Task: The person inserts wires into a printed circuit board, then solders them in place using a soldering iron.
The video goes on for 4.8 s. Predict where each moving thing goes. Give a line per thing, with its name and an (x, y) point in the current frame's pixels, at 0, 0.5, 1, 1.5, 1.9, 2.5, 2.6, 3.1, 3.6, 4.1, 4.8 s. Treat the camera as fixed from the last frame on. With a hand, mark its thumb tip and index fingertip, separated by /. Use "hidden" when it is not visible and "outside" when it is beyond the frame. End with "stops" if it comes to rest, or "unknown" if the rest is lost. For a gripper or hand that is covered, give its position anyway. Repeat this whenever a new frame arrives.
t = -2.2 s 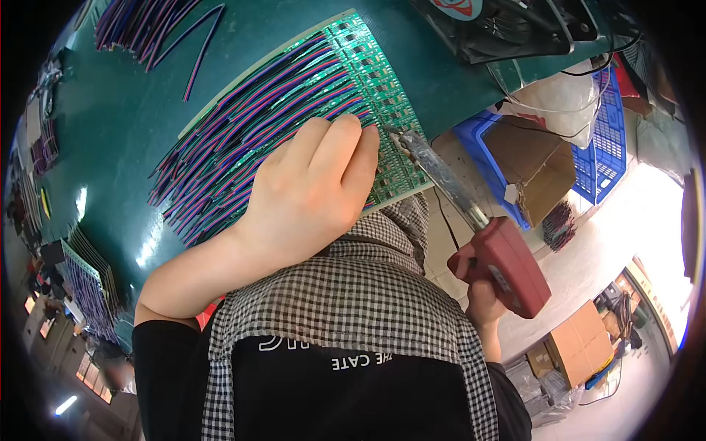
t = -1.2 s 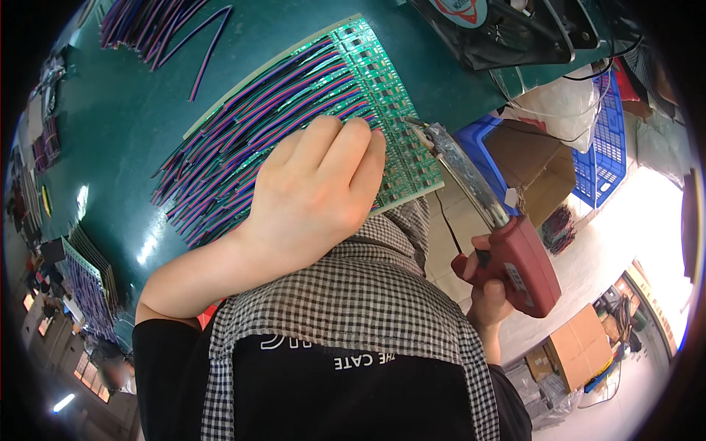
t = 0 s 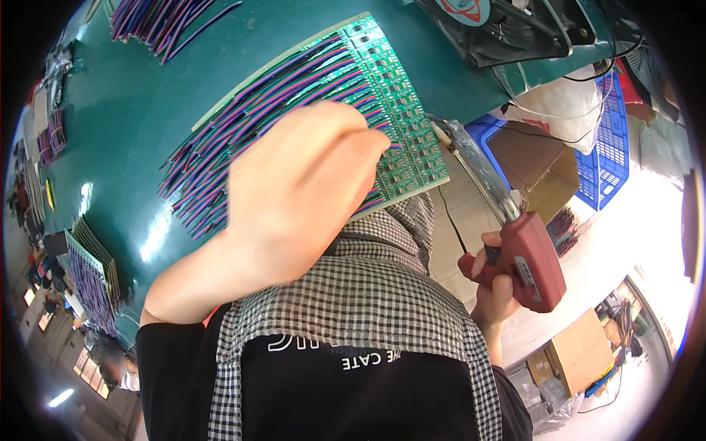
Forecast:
red soldering gun: (522, 238) (504, 250) (495, 250) (500, 253) (502, 253) (494, 255) (493, 254) (520, 251) (522, 247) (519, 254) (500, 256)
multicolored ribbon wire: (393, 147) (380, 132) (381, 130) (383, 128) hidden hidden hidden hidden hidden hidden hidden
multicolored ribbon wire: (201, 30) (201, 30) (201, 30) (201, 30) (201, 30) (201, 30) (201, 30) (201, 30) (226, 3) (395, 151) (386, 142)
left hand: (358, 153)/(376, 138) (365, 163)/(381, 137) (365, 160)/(379, 137) (364, 162)/(380, 136) (367, 154)/(370, 146) (360, 161)/(376, 140) (365, 150)/(371, 143) (370, 172)/(384, 140) (222, 4)/outside (368, 179)/(390, 152) (365, 177)/(386, 147)
right hand: (496, 287)/(500, 224) (478, 297)/(499, 230) (457, 289)/(486, 237) (470, 295)/(492, 237) (471, 295)/(493, 234) (458, 290)/(483, 241) (454, 291)/(483, 242) (492, 291)/(494, 240) (498, 292)/(498, 235) (497, 299)/(496, 239) (468, 301)/(492, 233)

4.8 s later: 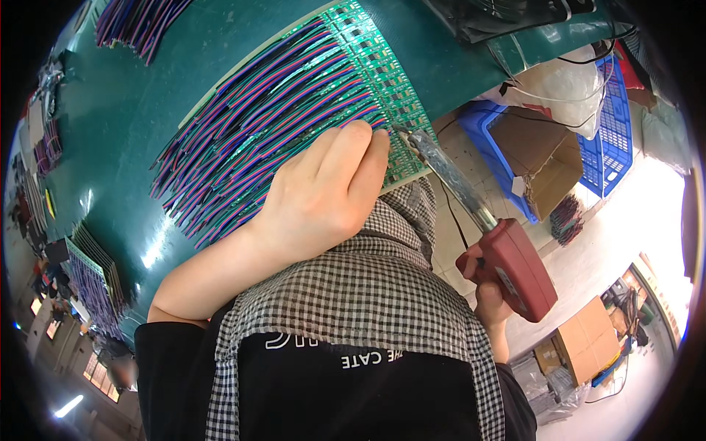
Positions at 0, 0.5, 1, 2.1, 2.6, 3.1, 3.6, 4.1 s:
red soldering gun: (505, 245) (506, 244) (512, 246) (503, 247) (503, 246) (498, 246) (640, 184) (665, 156)
multicolored ribbon wire: (377, 127) (367, 139) (369, 139) (371, 138) (377, 132) (380, 127) hidden hidden
left hand: (358, 165)/(378, 132) (358, 157)/(379, 131) (358, 161)/(378, 131) (357, 166)/(377, 134) (357, 165)/(380, 132) (365, 153)/(371, 134) (355, 170)/(376, 138) (229, 36)/(221, 18)
right hand: (473, 293)/(496, 221) (467, 292)/(494, 221) (478, 291)/(499, 223) (465, 293)/(489, 228) (467, 290)/(490, 227) (463, 285)/(486, 235) (637, 220)/(625, 164) (656, 184)/(652, 139)

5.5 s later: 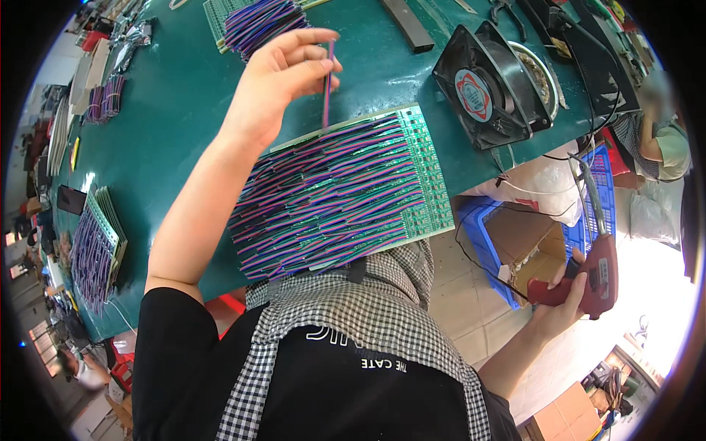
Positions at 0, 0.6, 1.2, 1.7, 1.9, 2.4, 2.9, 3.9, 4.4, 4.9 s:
red soldering gun: (600, 259) (539, 299) (498, 301) (493, 298) (487, 307) (490, 305) (487, 309) (486, 308) (504, 304) (513, 302)
multicolored ribbon wire: (329, 83) (413, 198) (411, 204) (408, 206) (409, 207) (410, 207) (411, 207) (415, 208) hidden hidden
left hand: (330, 60)/(337, 37) (404, 225)/(416, 213) (394, 224)/(417, 205) (396, 222)/(416, 205) (396, 223)/(417, 206) (397, 227)/(415, 206) (395, 226)/(415, 205) (396, 229)/(415, 210) (394, 234)/(416, 213) (348, 129)/(344, 116)
right hand: (582, 272)/(591, 255) (517, 326)/(525, 292) (476, 331)/(479, 292) (464, 328)/(473, 290) (452, 335)/(477, 298) (455, 335)/(476, 297) (454, 337)/(474, 299) (453, 335)/(472, 300) (479, 334)/(480, 298) (491, 328)/(489, 297)

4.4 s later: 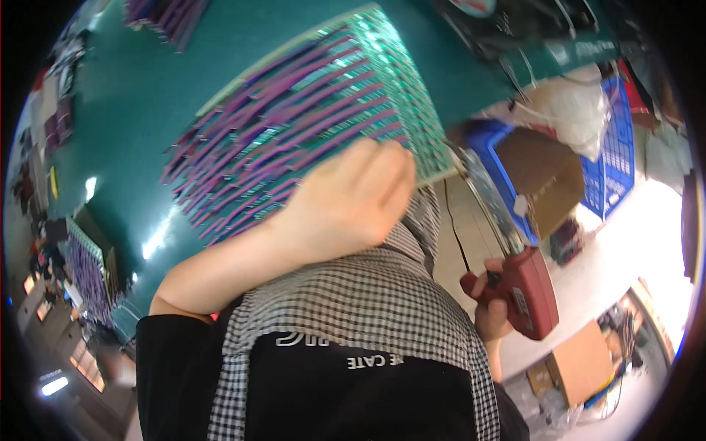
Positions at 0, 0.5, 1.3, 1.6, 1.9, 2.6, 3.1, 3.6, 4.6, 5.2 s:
red soldering gun: (525, 271) (535, 268) (531, 264) (531, 266) (526, 273) (509, 276) (501, 274) (507, 276) (502, 279) (526, 275)
multicolored ribbon wire: hidden hidden (248, 18) (264, 5) (298, 37) (400, 162) (405, 158) (401, 162) hidden hidden
left hand: (381, 188)/(406, 159) (295, 63)/(287, 47) (241, 22)/(241, 19) (269, 30)/(270, 23) (391, 205)/(407, 185) (390, 182)/(401, 164) (391, 177)/(401, 164) (389, 181)/(407, 163) (387, 186)/(404, 165) (381, 150)/(382, 128)
right hand: (493, 312)/(497, 257) (509, 302)/(507, 255) (503, 297)/(507, 252) (501, 297)/(507, 251) (493, 310)/(504, 256) (477, 312)/(483, 261) (460, 311)/(492, 258) (465, 312)/(490, 262) (462, 314)/(490, 262) (500, 307)/(503, 261)

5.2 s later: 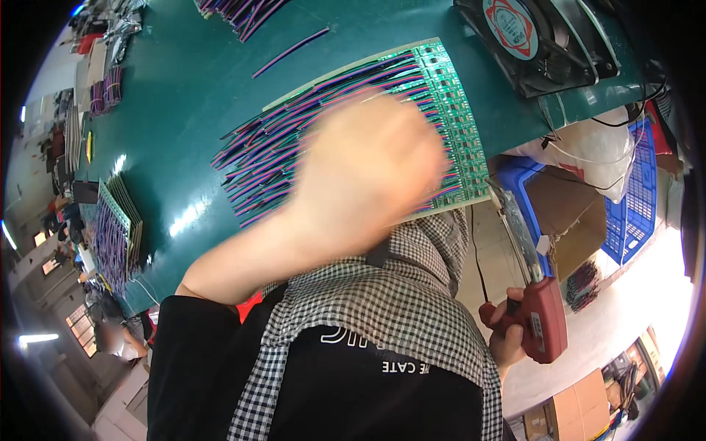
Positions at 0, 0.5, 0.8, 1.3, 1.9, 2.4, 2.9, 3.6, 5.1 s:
red soldering gun: (542, 300) (541, 301) (531, 307) (516, 304) (516, 304) (516, 304) (509, 305) (547, 302) (578, 264)
green circuit board with attached wires: (370, 135) (370, 135) (370, 135) (370, 135) (370, 135) (370, 135) (370, 135) (375, 137) (112, 248)
multicolored ribbon wire: (289, 51) (391, 134) (442, 188) hidden hidden hidden hidden hidden hidden
left hand: (421, 166)/(424, 146) (379, 80)/(380, 67) (423, 207)/(444, 192) (427, 203)/(443, 189) (427, 204)/(443, 190) (427, 201)/(441, 188) (428, 202)/(441, 191) (430, 214)/(447, 189) (93, 198)/(87, 194)
right hand: (515, 328)/(521, 286) (507, 332)/(519, 282) (503, 340)/(509, 289) (480, 335)/(503, 287) (480, 335)/(506, 287) (482, 335)/(503, 288) (471, 333)/(501, 292) (517, 335)/(530, 284) (501, 277)/(565, 262)

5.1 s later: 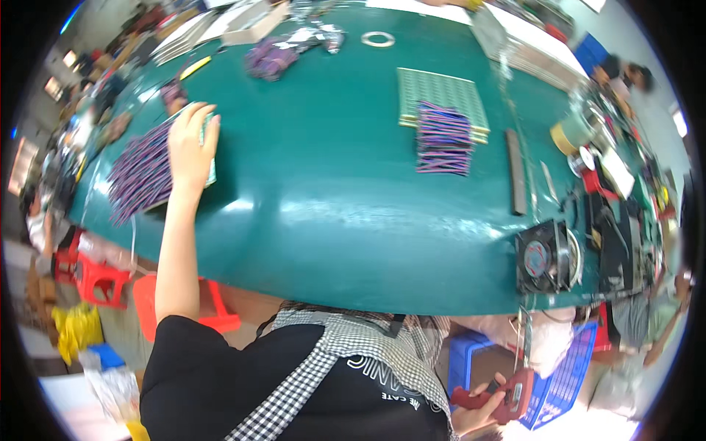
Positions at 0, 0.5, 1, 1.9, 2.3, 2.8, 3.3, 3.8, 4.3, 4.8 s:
red soldering gun: (516, 386) (508, 409) (509, 403) (519, 413) (523, 415) (531, 413) (529, 416) (508, 408) (489, 298) (480, 295)
bare green circuit board: (439, 97) (446, 96) (464, 86) (451, 256) (454, 261) (467, 259) (461, 264) stops
multicolored ribbon wire: hidden hidden hidden hidden hidden hidden hidden (437, 187) (399, 224) (401, 227)
left hand: (215, 118)/(212, 107) (417, 93)/(396, 84) (423, 79)/(420, 65) (406, 255)/(408, 228) (409, 315)/(446, 291) (438, 311)/(469, 283) (445, 171)/(445, 168) (431, 184)/(438, 187) (409, 225)/(401, 226) (408, 226)/(399, 229)
right hand: (464, 389)/(508, 384) (494, 413)/(502, 405) (495, 408)/(504, 399) (507, 420)/(513, 406) (513, 420)/(517, 406) (520, 418)/(520, 404) (518, 418)/(521, 408) (484, 405)/(501, 393) (474, 314)/(467, 304) (463, 304)/(458, 305)

